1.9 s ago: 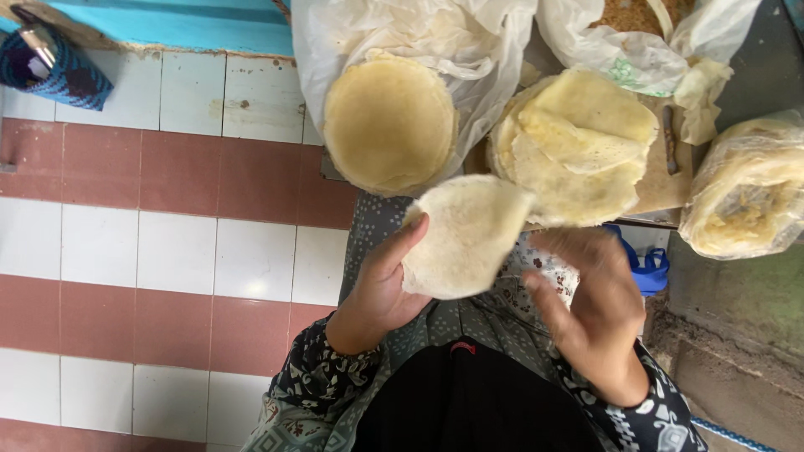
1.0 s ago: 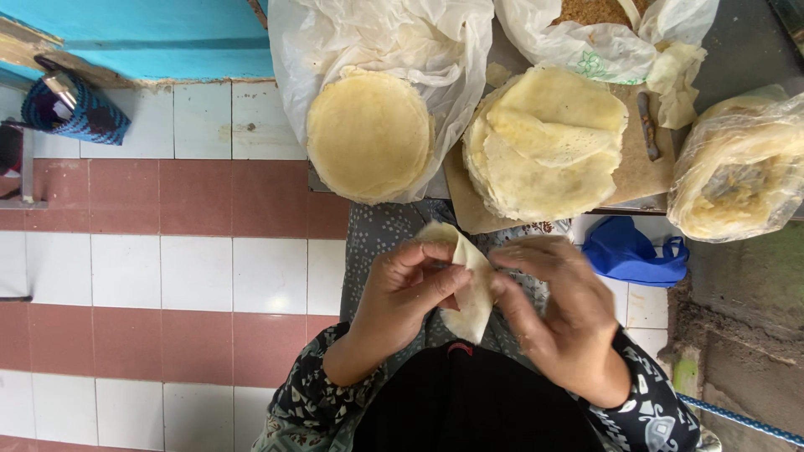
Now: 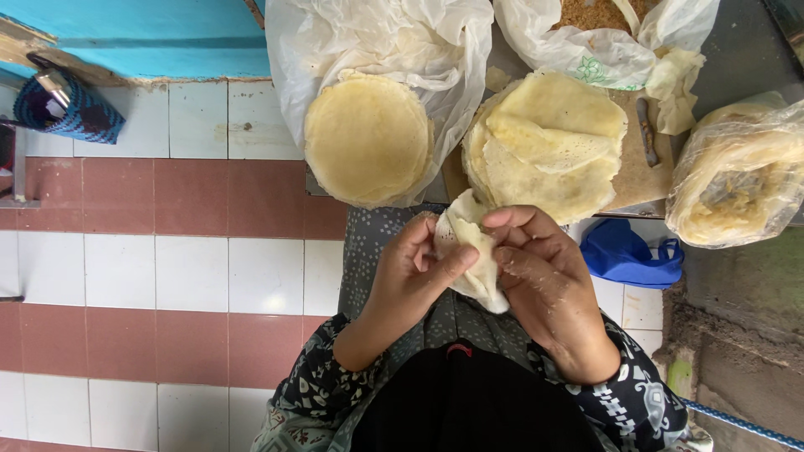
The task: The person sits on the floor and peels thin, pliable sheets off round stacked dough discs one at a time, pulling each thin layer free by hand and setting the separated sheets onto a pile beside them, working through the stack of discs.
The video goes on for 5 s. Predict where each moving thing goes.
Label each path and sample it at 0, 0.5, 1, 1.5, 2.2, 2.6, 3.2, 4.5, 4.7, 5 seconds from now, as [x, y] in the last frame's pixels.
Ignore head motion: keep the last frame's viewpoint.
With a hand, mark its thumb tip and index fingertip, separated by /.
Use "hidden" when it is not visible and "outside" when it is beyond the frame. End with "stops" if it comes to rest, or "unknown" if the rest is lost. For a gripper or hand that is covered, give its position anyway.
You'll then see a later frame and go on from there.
thin round dough sheet: [465, 254] [442, 249] [305, 231] [323, 201] [330, 69] [354, 128] [345, 147] stops
thin round dough sheet: [477, 234] [512, 247] [709, 183] [561, 89] [573, 101] [579, 108] [567, 105] [481, 103] [415, 96] [388, 148]
left hand: [469, 255]/[466, 240] [404, 238]/[408, 230] [282, 225]/[288, 212] [380, 228]/[373, 206] [338, 103]/[339, 84] [365, 194]/[375, 181] [447, 230]/[447, 207] [453, 67]/[468, 28] [373, 111]/[379, 76] [364, 111]/[360, 106]
right hand: [505, 253]/[493, 223] [555, 227]/[552, 217] [753, 201]/[756, 174] [514, 173]/[512, 134] [428, 82]/[423, 86] [456, 176]/[429, 162] [540, 169]/[548, 148] [554, 36]/[542, 27] [474, 67]/[463, 57] [422, 93]/[424, 93]

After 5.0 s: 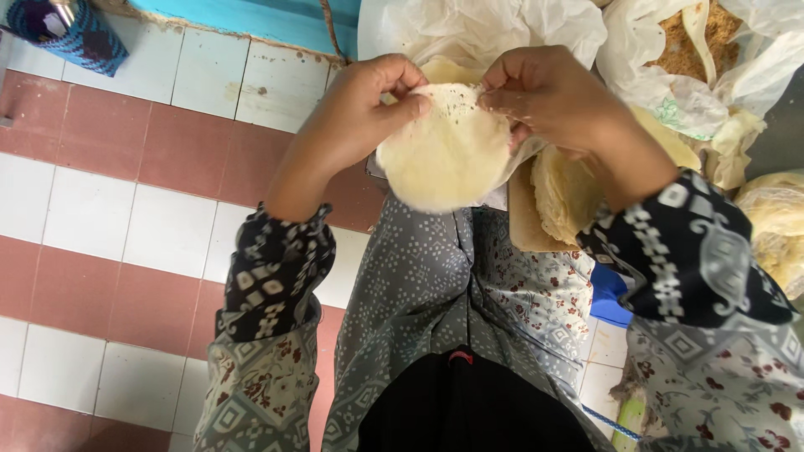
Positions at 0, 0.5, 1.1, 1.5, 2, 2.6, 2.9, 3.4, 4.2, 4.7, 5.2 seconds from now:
thin round dough sheet: [445, 146] [446, 131] [429, 118] [429, 118] [429, 118] hidden hidden hidden hidden hidden hidden
thin round dough sheet: hidden hidden [613, 147] [679, 141] [546, 119] [440, 118] [444, 125] stops
thin round dough sheet: hidden hidden hidden [634, 171] [634, 171] [634, 171] [634, 171] [626, 161] outside [613, 170] [618, 168]
left hand: [428, 103]/[424, 97] [436, 79]/[430, 70] [506, 152]/[505, 136] [569, 194]/[571, 153] [499, 108]/[505, 100] [412, 186]/[422, 172] [413, 198]/[418, 182] [529, 233]/[543, 216] [538, 233]/[540, 218] [503, 206]/[515, 194] [513, 215]/[520, 204]
right hand: [485, 99]/[484, 100] [487, 99]/[495, 87] [587, 188]/[596, 174] [701, 144]/[698, 132] [573, 99]/[557, 62] [486, 186]/[464, 165] [523, 178]/[515, 156] [570, 208]/[577, 202] outside [552, 246]/[558, 221] [556, 216]/[562, 200]

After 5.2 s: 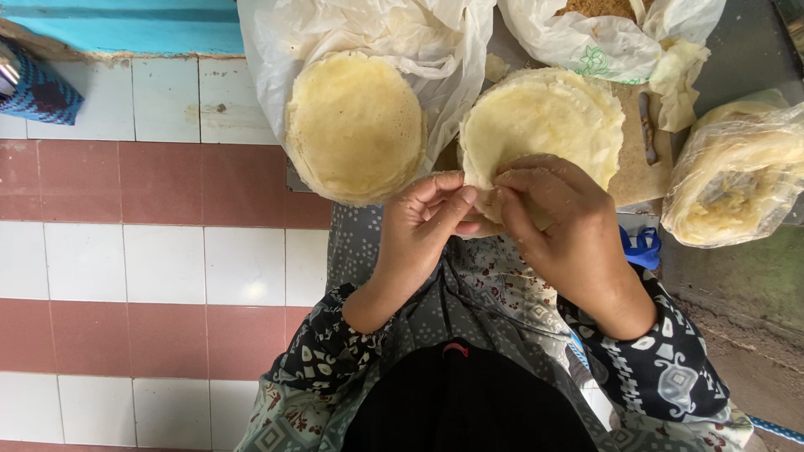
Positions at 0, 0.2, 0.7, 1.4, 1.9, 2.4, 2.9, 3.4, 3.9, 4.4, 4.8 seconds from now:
thin round dough sheet: hidden hidden hidden [537, 134] [542, 139] [509, 153] [537, 217] [514, 234] [428, 199] [267, 187] [372, 203]
thin round dough sheet: [543, 136] [546, 133] [542, 136] [546, 127] [553, 134] [572, 142] [582, 198] [554, 217] [569, 200] [734, 100] [567, 108]
left hand: [467, 196]/[475, 183] [475, 203]/[484, 187] [471, 149]/[468, 142] [493, 206]/[500, 191] [492, 185]/[493, 167] [454, 171]/[467, 161] [501, 190]/[516, 165] [506, 217]/[502, 202] [344, 179]/[356, 168] [255, 182]/[262, 167] [372, 211]/[377, 187]
right hand: [505, 192]/[507, 174] [498, 197]/[508, 176] [486, 205]/[492, 192] [511, 188]/[521, 171] [506, 203]/[513, 182] [610, 181]/[602, 182] [645, 192]/[627, 179] [577, 230]/[546, 187] [650, 221]/[631, 201] [700, 162]/[709, 137] [467, 217]/[462, 150]

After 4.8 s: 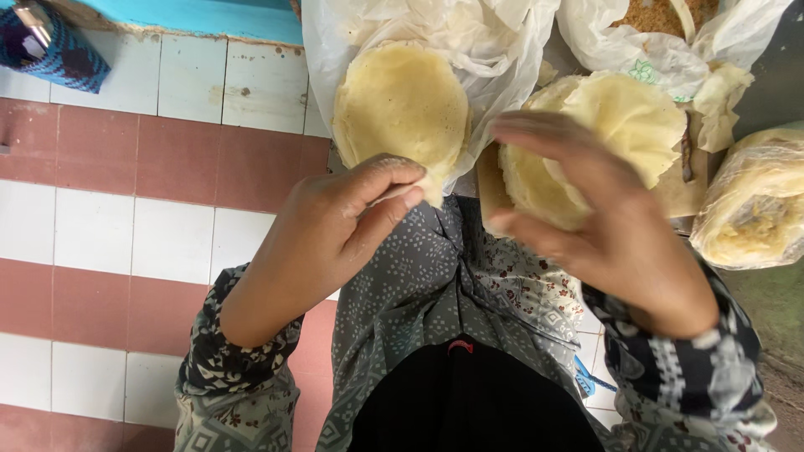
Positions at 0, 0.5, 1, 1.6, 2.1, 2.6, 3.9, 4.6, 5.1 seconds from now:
thin round dough sheet: [425, 188] [460, 240] [425, 143] [411, 112] [406, 114] [406, 114] hidden hidden hidden
thin round dough sheet: [622, 126] [622, 126] [622, 126] [622, 126] [622, 126] [601, 133] [402, 110] [398, 117] [398, 117]
thin round dough sheet: [597, 152] [597, 152] [597, 152] [597, 152] [597, 152] [597, 152] [597, 152] [597, 152] [613, 148]
left hand: [412, 200]/[416, 177] [387, 238]/[398, 222] [390, 114]/[392, 111] [371, 75]/[364, 70] [411, 117]/[397, 90] [542, 171]/[553, 115] [386, 176]/[392, 170] [503, 208]/[510, 193] [510, 204]/[513, 189]
right hand: [504, 214]/[508, 148] [525, 209]/[512, 199] [461, 97]/[446, 89] [454, 62]/[450, 50] [579, 122]/[589, 116] [609, 176]/[606, 164] [465, 168]/[443, 146] [545, 212]/[549, 196] [574, 225]/[569, 205]

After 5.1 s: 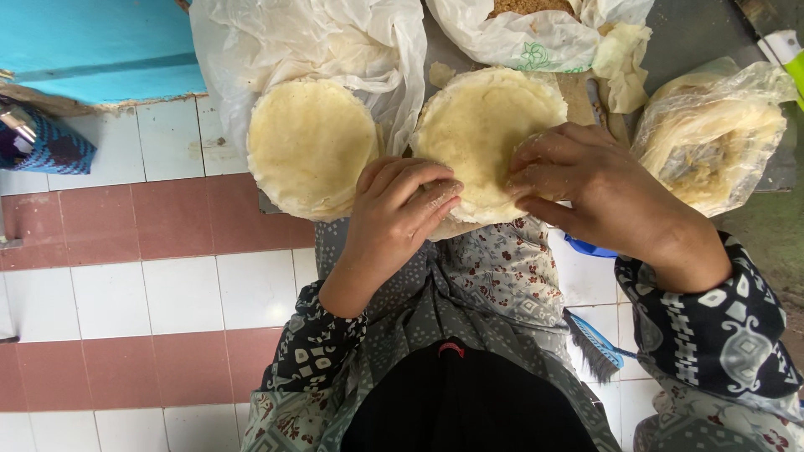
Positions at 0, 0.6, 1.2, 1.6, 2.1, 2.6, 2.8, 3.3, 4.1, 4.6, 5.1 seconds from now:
thin round dough sheet: [490, 138] [497, 129] [578, 91] [565, 72] [458, 163] [465, 168] [460, 172] [452, 169] [450, 174] [446, 173] [452, 176]
left hand: [457, 201]/[453, 187] [470, 174]/[465, 165] [486, 220]/[491, 190] [427, 189]/[460, 146] [446, 209]/[455, 151] [463, 214]/[448, 181] [454, 205]/[445, 185] [444, 206]/[435, 188] [446, 222]/[441, 205] [443, 202]/[430, 174] [453, 212]/[446, 192]
right hand: [523, 208]/[512, 190] [494, 204]/[496, 175] [659, 65]/[661, 57] [579, 169]/[583, 149] [468, 227]/[472, 191] [484, 209]/[480, 194] [484, 201]/[481, 185] [467, 218]/[468, 203] [471, 207]/[479, 193] [468, 215]/[472, 192] [470, 212]/[473, 198]

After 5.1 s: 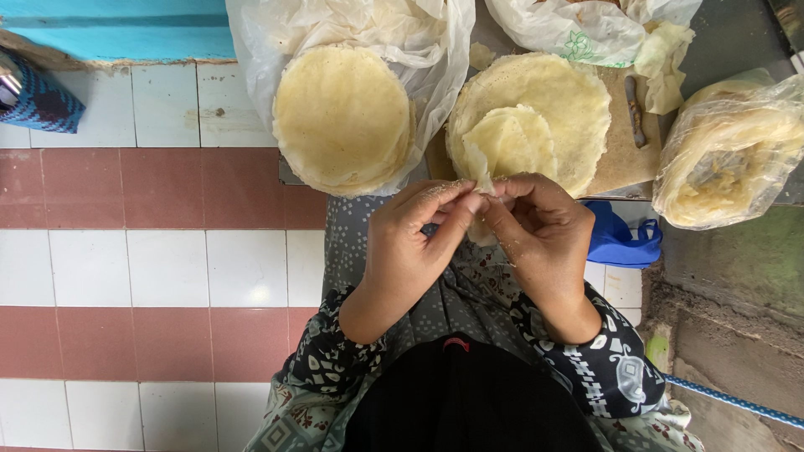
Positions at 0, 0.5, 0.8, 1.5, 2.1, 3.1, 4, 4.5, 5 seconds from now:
thin round dough sheet: [500, 157] [498, 161] [501, 166] [500, 176] [498, 187] [514, 194] [522, 204] [510, 209] [576, 145]
left hand: [474, 200]/[468, 179] [461, 194]/[461, 180] [461, 189]/[451, 156] [469, 196]/[469, 186] [485, 210]/[456, 141] [467, 228]/[468, 219] [465, 227]/[466, 171] [438, 181]/[456, 162] [520, 142]/[535, 100]
right hand: [486, 203]/[491, 189] [498, 195]/[505, 177] [509, 195]/[516, 181] [504, 201]/[517, 165] [523, 195]/[520, 167] [578, 182]/[558, 166] [583, 195]/[572, 178] [575, 223]/[564, 191] [625, 161]/[644, 128]

